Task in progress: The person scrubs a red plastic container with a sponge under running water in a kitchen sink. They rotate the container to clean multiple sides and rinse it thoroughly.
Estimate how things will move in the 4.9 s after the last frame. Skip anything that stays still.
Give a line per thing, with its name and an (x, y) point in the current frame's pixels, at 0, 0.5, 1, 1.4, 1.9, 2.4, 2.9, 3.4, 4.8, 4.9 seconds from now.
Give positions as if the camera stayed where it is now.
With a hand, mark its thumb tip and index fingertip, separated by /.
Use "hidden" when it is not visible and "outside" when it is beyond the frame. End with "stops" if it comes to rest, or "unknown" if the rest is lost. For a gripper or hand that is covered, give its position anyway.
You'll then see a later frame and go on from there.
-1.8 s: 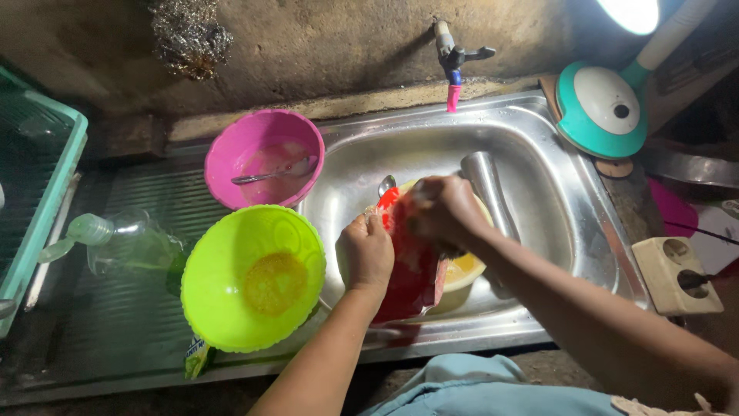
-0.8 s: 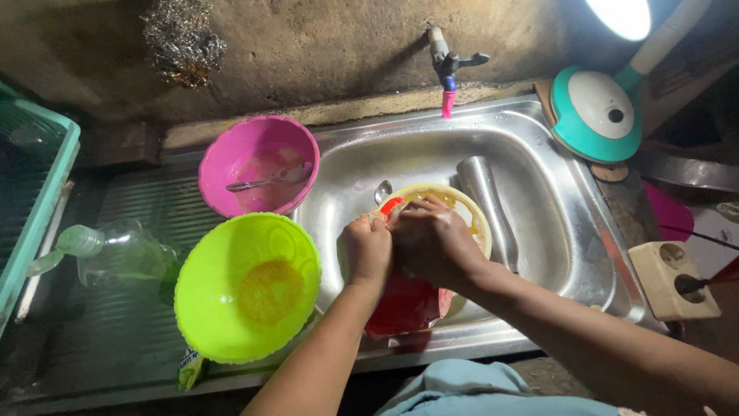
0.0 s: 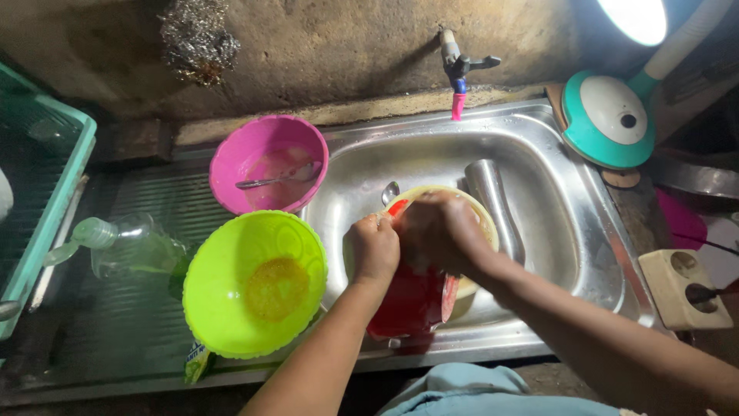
red plastic bowl: (411, 281) (409, 287) (403, 301) (413, 282) (413, 280) (410, 284) (407, 286) (407, 285) (405, 261) (391, 276)
worn yellow-green sponge: (421, 220) (411, 216) (407, 226) (418, 243) (417, 247) hidden hidden hidden hidden (432, 204)
left hand: (385, 216)/(386, 225) (385, 217)/(386, 227) (387, 217)/(387, 226) (385, 218)/(385, 231) (386, 219)/(386, 233) (385, 222)/(387, 232) (387, 219)/(389, 226) (387, 220)/(388, 232) (370, 200)/(376, 208) (356, 192)/(364, 203)
right hand: (412, 251)/(408, 230) (413, 234)/(411, 226) (403, 260)/(402, 247) (419, 231)/(415, 223) (421, 231)/(416, 224) (419, 231)/(409, 223) (414, 228)/(408, 219) (415, 223)/(413, 214) (395, 203)/(404, 189) (382, 233)/(385, 210)

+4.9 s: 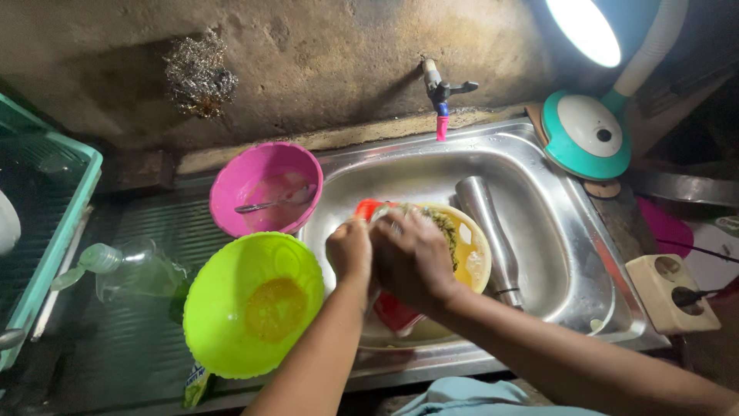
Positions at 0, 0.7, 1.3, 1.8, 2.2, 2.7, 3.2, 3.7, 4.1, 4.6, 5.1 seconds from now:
red plastic bowl: (390, 298) (408, 257) (396, 261) (397, 264) (409, 281) (406, 276) (391, 268) (372, 268) (403, 224) (483, 283) (461, 270)
worn yellow-green sponge: (425, 226) (441, 191) (430, 228) (407, 214) (405, 198) (402, 197) (441, 202) (298, 184) (296, 219) stops
left hand: (354, 217)/(362, 228) (378, 194)/(390, 203) (353, 205)/(364, 220) (350, 203)/(368, 219) (374, 225)/(387, 236) (374, 220)/(385, 233) (352, 218)/(364, 239) (332, 236)/(341, 239) (416, 243)/(414, 241) (467, 290)/(473, 287) (452, 277)/(443, 271)
right hand: (379, 255)/(381, 234) (436, 189)/(440, 179) (433, 240)/(426, 207) (416, 227)/(392, 207) (408, 212)/(405, 213) (402, 210)/(403, 204) (425, 194)/(435, 203) (298, 144)/(289, 150) (408, 169)/(426, 180) (523, 274)/(519, 275) (513, 262)/(505, 252)

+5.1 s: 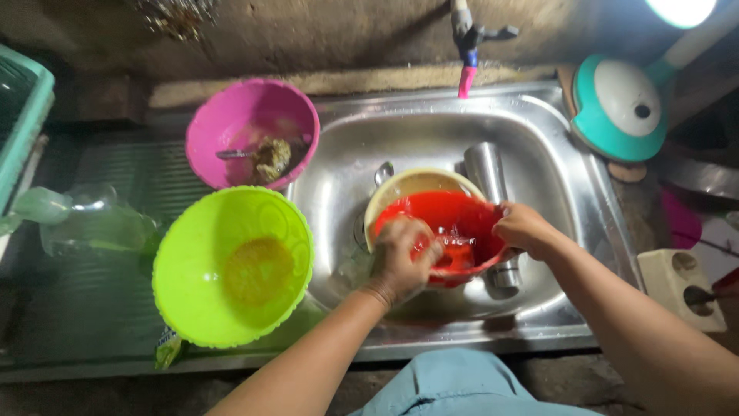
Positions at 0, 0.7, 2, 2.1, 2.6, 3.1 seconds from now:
red plastic bowl: (445, 237) (415, 224) (438, 232) stops
left hand: (435, 245)/(426, 238) (377, 240)/(373, 216) (391, 254)/(389, 220) (403, 260)/(395, 236) (427, 277)/(411, 268) (434, 291)/(416, 272)
right hand: (499, 232)/(491, 220) (447, 234)/(439, 217) (443, 251)/(432, 235) (441, 249)/(431, 234) (434, 251)/(430, 239) (437, 245)/(430, 227)

